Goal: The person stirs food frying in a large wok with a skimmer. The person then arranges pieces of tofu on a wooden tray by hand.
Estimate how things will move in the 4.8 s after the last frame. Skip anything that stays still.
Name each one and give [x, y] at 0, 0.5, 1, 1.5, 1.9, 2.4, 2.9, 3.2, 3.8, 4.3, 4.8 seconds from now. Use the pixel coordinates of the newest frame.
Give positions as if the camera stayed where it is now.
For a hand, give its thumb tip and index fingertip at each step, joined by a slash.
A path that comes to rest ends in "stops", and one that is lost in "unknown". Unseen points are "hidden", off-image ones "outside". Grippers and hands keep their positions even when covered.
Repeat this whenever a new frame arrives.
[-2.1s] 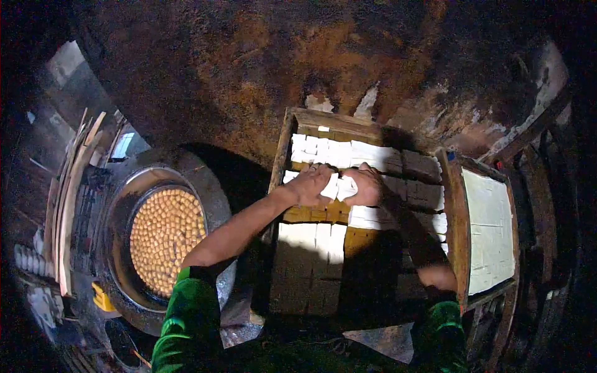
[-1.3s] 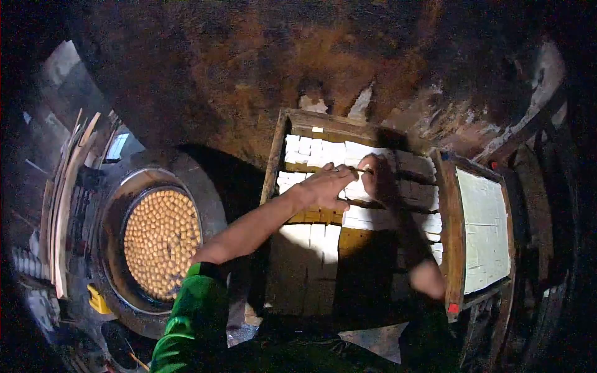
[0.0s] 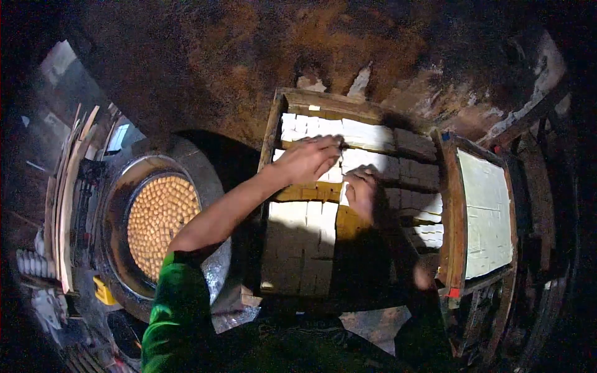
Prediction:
stack of white tofu pieces: [301, 223] [300, 228] [300, 227] [300, 228] [300, 229] [301, 229] [300, 232] [300, 230] [299, 235] stops
left hand: [333, 163]/[335, 154] [285, 212]/[284, 203] [288, 216]/[287, 207] [287, 207]/[291, 197] [283, 217]/[289, 203] [298, 215]/[300, 195] [290, 224]/[299, 207] [292, 216]/[298, 202] [291, 231]/[290, 218] [292, 228]/[288, 217] [303, 244]/[296, 219]
right hand: [349, 187]/[344, 182] [331, 216]/[331, 199] [322, 212]/[315, 199] [317, 212]/[312, 199] [311, 217]/[307, 204] [316, 218]/[308, 205] [321, 219]/[317, 205] [320, 216]/[314, 202] [314, 228]/[311, 213] [311, 232]/[316, 219] [308, 246]/[311, 225]

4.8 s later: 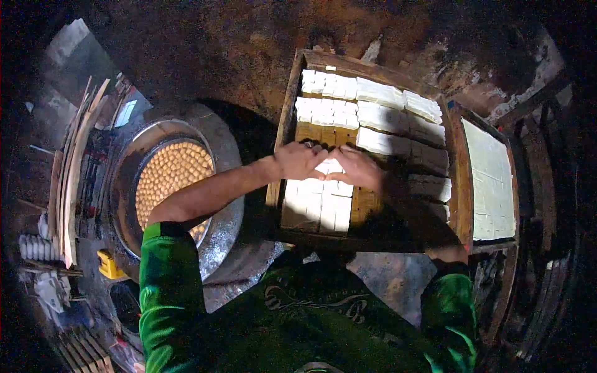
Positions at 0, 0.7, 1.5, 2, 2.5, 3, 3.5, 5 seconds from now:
stack of white tofu pieces: [322, 173] [323, 180] [323, 181] [324, 178] [325, 185] [323, 195] [324, 206] [333, 160]
left hand: [324, 177]/[317, 155] [324, 182]/[313, 169] [325, 197]/[316, 173] [331, 188]/[320, 169] [329, 180]/[321, 170] [327, 204]/[317, 180] [321, 222]/[321, 187] [329, 173]/[329, 137]
right hand: [329, 179]/[332, 159] [331, 184]/[334, 169] [328, 200]/[333, 172] [329, 188]/[332, 167] [328, 192]/[334, 179] [327, 214]/[330, 181] [330, 219]/[333, 185] [349, 179]/[350, 136]

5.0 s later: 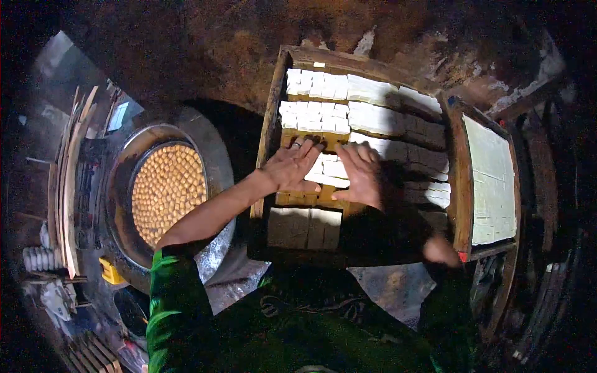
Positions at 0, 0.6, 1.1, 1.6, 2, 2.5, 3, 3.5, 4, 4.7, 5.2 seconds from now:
stack of white tofu pieces: [321, 170] [324, 168] [313, 167] [308, 164] [300, 165] [302, 165] [316, 165] stops
left hand: [317, 186]/[316, 147] [327, 184]/[332, 150] [301, 190]/[303, 145] [294, 177]/[299, 152] [283, 186]/[285, 151] [283, 179]/[286, 152] [291, 197]/[297, 172] [287, 220]/[300, 207] [280, 219]/[304, 205] [296, 225]/[300, 208] [290, 221]/[297, 210]
right hand: [339, 192]/[339, 147] [342, 183]/[341, 157] [323, 193]/[326, 145] [314, 179]/[314, 152] [300, 190]/[302, 146] [302, 183]/[302, 151] [327, 199]/[325, 164] [327, 229]/[326, 210] [321, 225]/[318, 208] [316, 224]/[314, 207] [317, 227]/[317, 216]

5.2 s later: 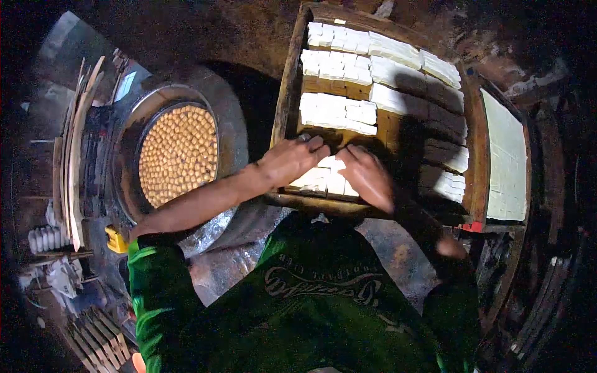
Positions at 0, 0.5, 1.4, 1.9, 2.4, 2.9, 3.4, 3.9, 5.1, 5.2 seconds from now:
batch of white tofu slices: [324, 172] [324, 172] [319, 174] [317, 174] [314, 173] [321, 176] [323, 179] [331, 179] [329, 182] [329, 184]
left hand: [311, 163]/[320, 152] [317, 171]/[320, 157] [290, 163]/[297, 146] [296, 163]/[302, 153] [294, 176]/[303, 159] [298, 169]/[302, 159] [293, 180]/[310, 169] [322, 188]/[320, 166] [324, 196]/[322, 168] [326, 197]/[325, 170]
right hand: [340, 172]/[340, 159] [344, 171]/[342, 156] [325, 172]/[322, 155] [333, 175]/[332, 156] [318, 181]/[317, 157] [335, 171]/[334, 158] [342, 190]/[342, 172] stops

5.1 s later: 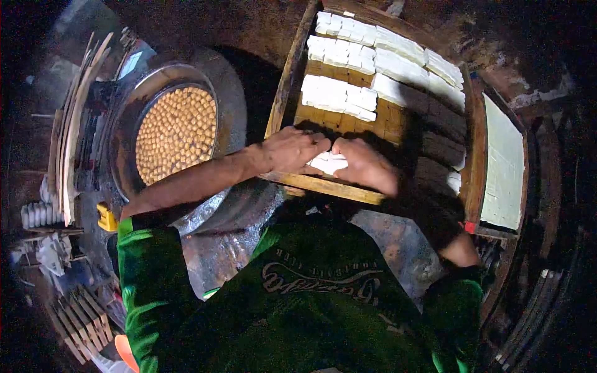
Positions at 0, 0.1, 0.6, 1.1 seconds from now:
batch of white tofu slices: [325, 162] [325, 163] [337, 138] [334, 135]
left hand: [319, 174]/[319, 146] [320, 175]/[321, 148] [334, 149]/[335, 121] [295, 165]/[300, 162]
right hand: [336, 172]/[337, 153] [338, 174]/[337, 153] [349, 147]/[351, 127] [338, 174]/[336, 166]

